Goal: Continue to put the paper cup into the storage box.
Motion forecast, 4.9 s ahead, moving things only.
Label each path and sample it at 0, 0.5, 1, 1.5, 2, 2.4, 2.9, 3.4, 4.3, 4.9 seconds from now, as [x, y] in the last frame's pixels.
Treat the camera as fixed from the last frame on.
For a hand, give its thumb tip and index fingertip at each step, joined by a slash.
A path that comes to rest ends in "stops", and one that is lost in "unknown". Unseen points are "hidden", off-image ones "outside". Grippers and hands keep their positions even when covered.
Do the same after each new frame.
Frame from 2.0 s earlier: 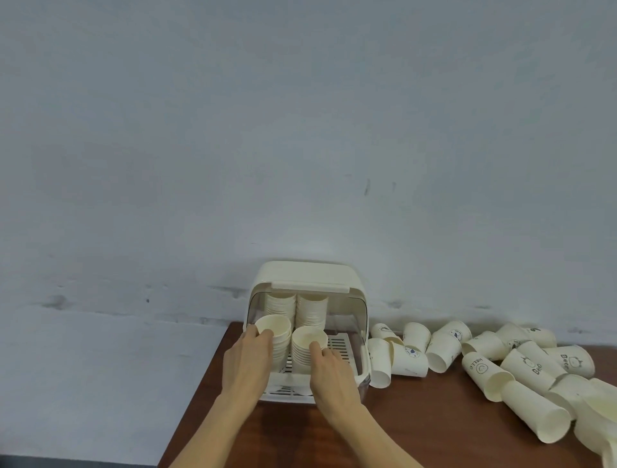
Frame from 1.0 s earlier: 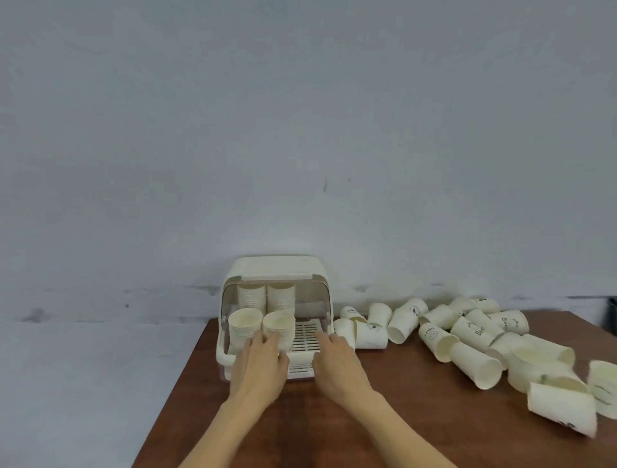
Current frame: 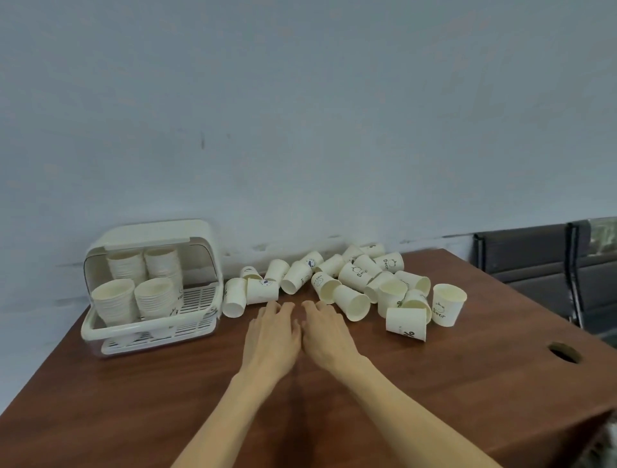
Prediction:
paper cup with percent sign: [406, 323] [406, 323] [419, 318] [408, 314] [425, 315] [356, 304] [248, 306] [152, 294] [81, 269] [104, 278]
paper cup with cartoon print: [447, 304] [447, 304] [447, 303] [447, 311] [443, 292] [384, 276] [283, 276] [211, 273] [157, 285] [156, 286]
left hand: [296, 314]/[295, 299] [370, 310]/[366, 299] [412, 322]/[411, 309] [417, 336]/[421, 323] [402, 320]/[409, 305] [341, 297]/[341, 291] [238, 292]/[235, 300] [143, 286]/[141, 293] [75, 278]/[72, 275] [97, 297]/[96, 290]
right hand: [306, 319]/[304, 306] [402, 309]/[397, 300] [454, 316]/[452, 305] [465, 319]/[460, 314] [461, 302]/[458, 301] [401, 286]/[394, 284] [291, 277]/[292, 286] [213, 270]/[217, 278] [166, 282]/[159, 278] [172, 300]/[160, 268]

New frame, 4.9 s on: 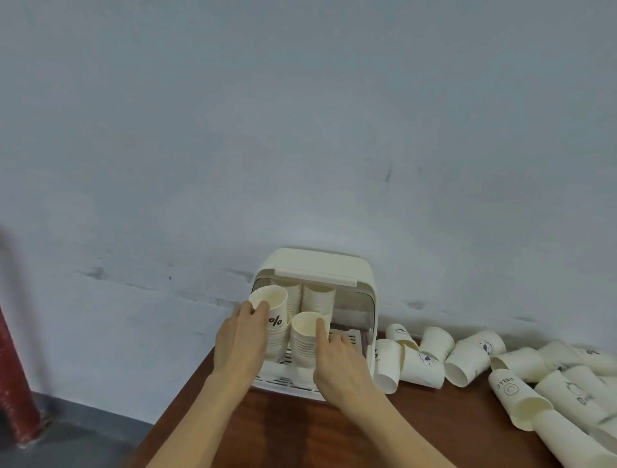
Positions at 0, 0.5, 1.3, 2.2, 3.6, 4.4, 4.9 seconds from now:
paper cup with percent sign: outside outside outside outside outside [614, 448] [470, 387]
paper cup with blue logo: outside outside outside outside outside outside [523, 387]
left hand: [260, 326]/[261, 318] [289, 345]/[281, 306] [487, 419]/[470, 383] outside outside outside/[610, 420] [478, 374]/[461, 364]
right hand: [329, 356]/[323, 312] [376, 370]/[364, 333] [544, 435]/[530, 398] outside outside outside [574, 430]/[559, 410]

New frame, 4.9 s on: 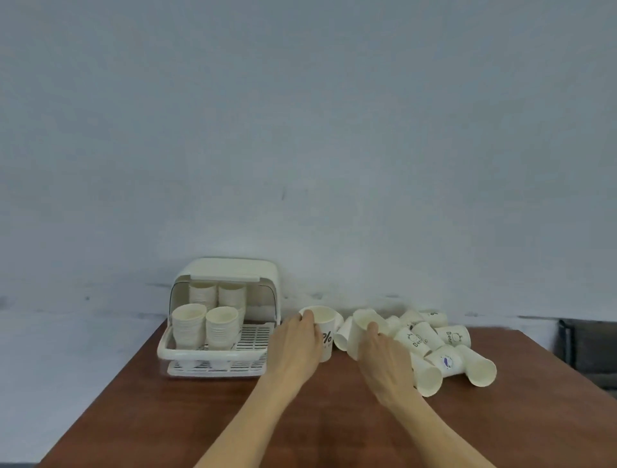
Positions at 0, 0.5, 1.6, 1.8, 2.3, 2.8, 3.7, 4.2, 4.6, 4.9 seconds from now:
paper cup with percent sign: [321, 333] [255, 325] [184, 295] [187, 306] hidden hidden hidden hidden hidden hidden
paper cup with blue logo: [364, 333] [290, 321] [216, 317] [214, 315] hidden hidden hidden hidden hidden hidden
stack of paper cups: [189, 328] [189, 328] [189, 328] [189, 328] [192, 322] [213, 320] [221, 323] stops
stack of paper cups: [223, 329] [223, 329] [223, 329] [223, 329] [222, 326] [252, 318] [257, 314] [255, 311] stops
left hand: [316, 318]/[312, 317] [247, 316]/[244, 317] [170, 295]/[172, 294] [169, 307]/[178, 299] [195, 326]/[170, 293] [224, 322]/[196, 295] [229, 326]/[203, 312] [229, 326]/[206, 315] [230, 327]/[207, 316] [233, 330]/[210, 315]
right hand: [375, 345]/[371, 336] [301, 327]/[298, 319] [232, 329]/[227, 318] [225, 332]/[222, 319] [203, 342]/[228, 323] [237, 323]/[258, 313] [250, 328]/[260, 323] [255, 329]/[253, 331] stops

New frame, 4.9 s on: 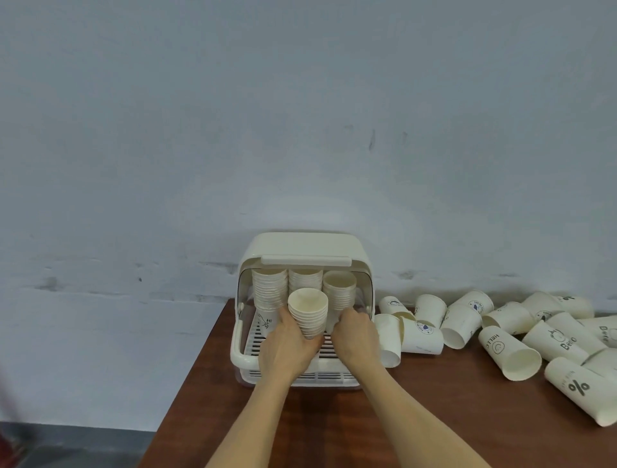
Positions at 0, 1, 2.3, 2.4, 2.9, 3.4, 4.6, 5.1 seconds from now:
stack of paper cups: [308, 317] [344, 319] stops
stack of paper cups: [338, 296] [341, 282] stops
white paper cup: [389, 340] [389, 340] [406, 345] [411, 354] [346, 335] [270, 312] [263, 338] [263, 337]
paper cup with blue logo: [421, 337] [419, 329] [465, 368] [462, 366] [392, 337] [306, 314] [299, 339] [300, 340]
left hand: [324, 329]/[291, 308] [351, 342]/[323, 309] [410, 333]/[407, 321] [412, 336]/[413, 320] [337, 323]/[335, 328] [259, 309]/[260, 310] [255, 349]/[261, 344] [259, 345]/[260, 340]
right hand: [347, 323]/[344, 322] [418, 365]/[412, 346] [483, 439]/[472, 412] [485, 438]/[474, 413] [398, 354]/[402, 353] [313, 322]/[316, 330] [297, 399]/[297, 382] [309, 354]/[305, 345]

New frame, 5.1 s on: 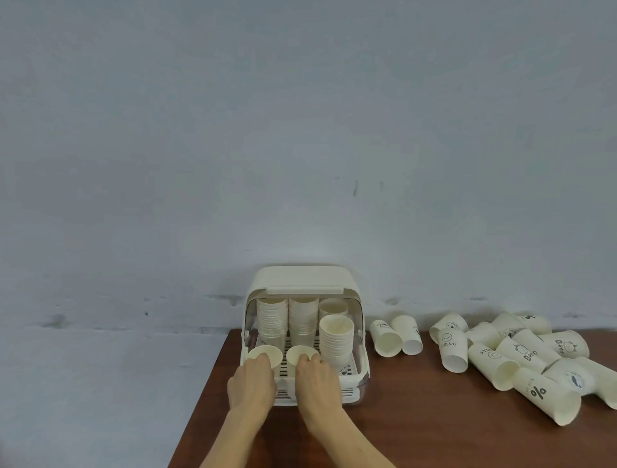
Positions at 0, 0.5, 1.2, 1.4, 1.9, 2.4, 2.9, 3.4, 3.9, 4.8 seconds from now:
paper cup with smiley print: [494, 367] [494, 367] [494, 367] [494, 367] [494, 367] [494, 367] [494, 367] [492, 364] [477, 366] [416, 354]
paper cup with percent sign: [547, 396] [547, 396] [547, 396] [547, 396] [547, 396] [547, 396] [546, 394] [544, 391] [544, 390] [485, 350]
left hand: [266, 366]/[266, 363] [268, 368]/[261, 360] [402, 391]/[397, 377] [444, 401]/[437, 380] [495, 396]/[490, 375] [497, 401]/[494, 387] [487, 399]/[495, 375] [486, 397]/[487, 374] [471, 382]/[477, 376] [414, 336]/[408, 334]
right hand: [310, 373]/[306, 365] [308, 382]/[309, 355] [457, 403]/[454, 387] [500, 414]/[499, 399] [557, 421]/[578, 415] [538, 419]/[551, 419] [547, 424]/[545, 411] [549, 423]/[544, 411] [551, 423]/[547, 412] [494, 370]/[491, 369]

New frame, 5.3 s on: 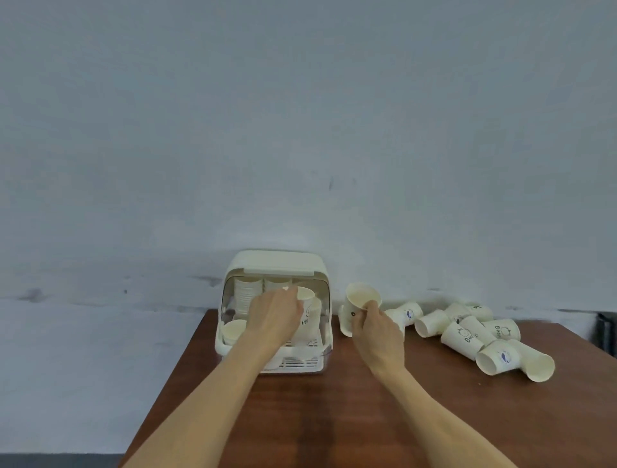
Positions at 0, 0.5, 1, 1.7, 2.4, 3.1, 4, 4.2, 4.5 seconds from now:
paper cup with smiley print: [300, 306] [243, 301] [239, 327] [237, 332] stops
paper cup with percent sign: [361, 306] [313, 301] [292, 307] [273, 329] [269, 334] stops
paper cup with smiley print: [393, 319] [393, 319] [393, 319] [393, 319] [393, 319] [393, 319] [391, 335] stops
left hand: [299, 292]/[293, 288] [239, 295]/[235, 296] [225, 329]/[230, 321] [220, 343]/[228, 338] [303, 325]/[303, 318] [351, 329]/[356, 320] [342, 326]/[348, 315] [346, 323]/[353, 314] [353, 320]/[357, 314]
right hand: [364, 310]/[366, 318] [313, 308]/[316, 313] [294, 309]/[297, 319] [281, 342]/[277, 334] [331, 336]/[325, 323] [396, 342]/[392, 334] [398, 313]/[396, 310] [392, 314]/[391, 318] [399, 317]/[396, 317]

